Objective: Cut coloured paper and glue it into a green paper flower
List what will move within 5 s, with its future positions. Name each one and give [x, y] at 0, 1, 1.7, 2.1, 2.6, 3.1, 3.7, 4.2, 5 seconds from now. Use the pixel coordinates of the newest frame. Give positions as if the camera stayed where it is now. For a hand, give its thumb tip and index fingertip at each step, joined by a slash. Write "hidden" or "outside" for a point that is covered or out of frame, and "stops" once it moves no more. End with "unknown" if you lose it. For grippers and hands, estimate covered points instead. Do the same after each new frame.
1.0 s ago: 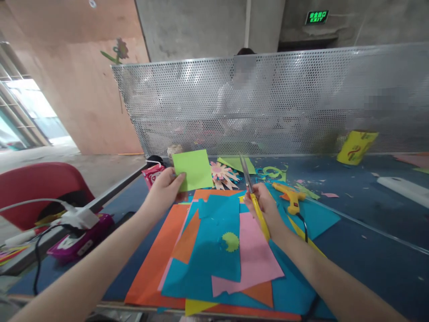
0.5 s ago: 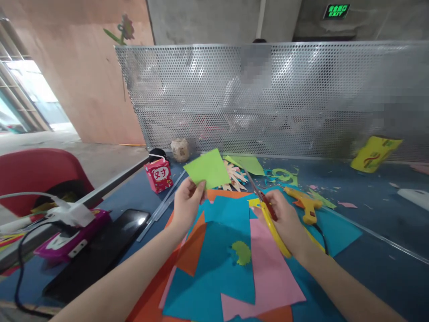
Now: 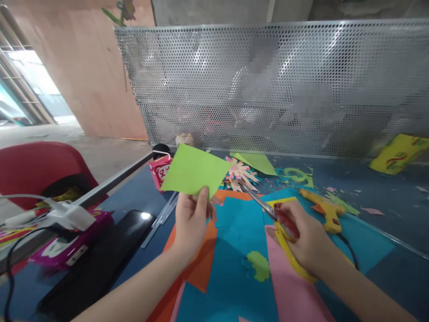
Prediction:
yellow and red handled scissors: [277, 220] [272, 238] [268, 242] [272, 243] stops
light green paper sheet: [195, 172] [203, 176] [202, 172] [226, 180] [232, 179] [232, 177] [244, 195] [232, 179] [236, 181]
left hand: [211, 187]/[207, 195] [222, 191]/[220, 212] [216, 189]/[214, 207] [226, 205]/[229, 219] [229, 207]/[233, 223] [227, 205]/[229, 222] [229, 213]/[231, 224] [224, 204]/[228, 226] [224, 203]/[230, 228]
right hand: [267, 226]/[281, 222] [262, 241]/[271, 239] [259, 247]/[268, 243] [260, 250]/[270, 249] [261, 253]/[270, 251] [262, 256]/[271, 256] [263, 254]/[272, 253] [261, 252]/[273, 254] [261, 248]/[274, 253]

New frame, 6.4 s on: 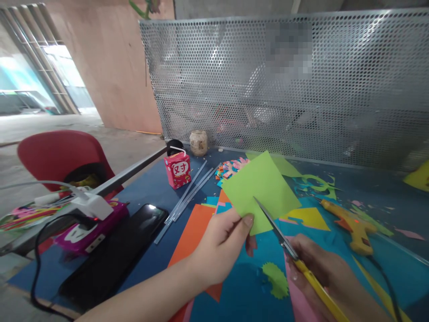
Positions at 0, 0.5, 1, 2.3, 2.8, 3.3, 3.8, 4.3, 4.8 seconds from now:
light green paper sheet: [261, 191] [264, 195] [269, 193] [244, 171] [251, 178] [252, 182] [252, 183] [252, 188] [254, 192]
left hand: [252, 216]/[255, 244] [253, 219]/[257, 256] [253, 214]/[255, 229] [241, 195]/[240, 201] [253, 205]/[248, 213] [259, 212]/[253, 217] [257, 212]/[253, 221] [260, 217]/[255, 227] [265, 222]/[259, 238]

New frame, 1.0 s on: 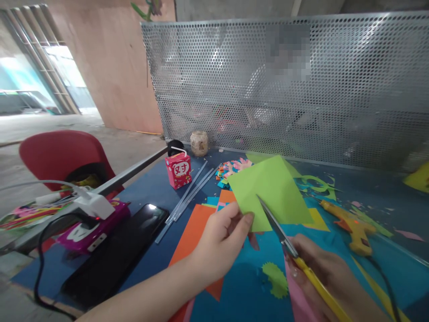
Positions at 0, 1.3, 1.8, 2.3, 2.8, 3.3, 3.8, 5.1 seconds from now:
light green paper sheet: [269, 193] [245, 172] [252, 179] [252, 183] [253, 184] [254, 189] [256, 192] [255, 231]
left hand: [253, 214]/[255, 229] [241, 195]/[240, 201] [254, 205]/[248, 213] [259, 212]/[253, 217] [257, 213]/[253, 221] [261, 217]/[255, 227] [265, 222]/[260, 238] [249, 210]/[237, 226]

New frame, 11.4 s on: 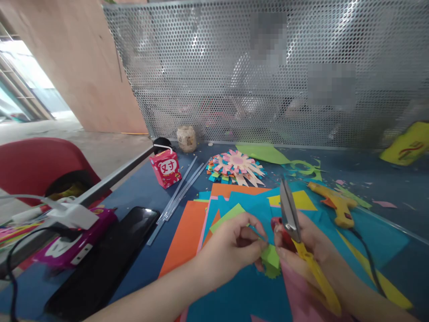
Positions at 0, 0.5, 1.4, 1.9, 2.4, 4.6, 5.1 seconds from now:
small green paper piece: [271, 256] [271, 259] [273, 260] [272, 257] [273, 256] [280, 244] [275, 234]
left hand: [276, 246]/[262, 239] [273, 248]/[265, 249] [272, 249]/[260, 256] [271, 249]/[265, 254] [272, 245]/[265, 252] [277, 252]/[267, 235] [266, 230]/[262, 239]

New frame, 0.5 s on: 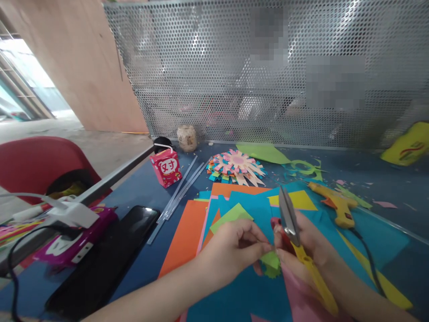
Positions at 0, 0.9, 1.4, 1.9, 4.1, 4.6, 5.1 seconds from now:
yellow and red handled scissors: hidden [301, 247] [298, 249] hidden hidden hidden [291, 246]
small green paper piece: [271, 259] [273, 259] [272, 257] [273, 255] [280, 243] [275, 233] [243, 200]
left hand: [273, 248]/[265, 248] [272, 248]/[260, 255] [271, 248]/[265, 254] [272, 244]/[265, 251] [278, 252]/[267, 234] [266, 230]/[262, 238] [241, 204]/[231, 212]

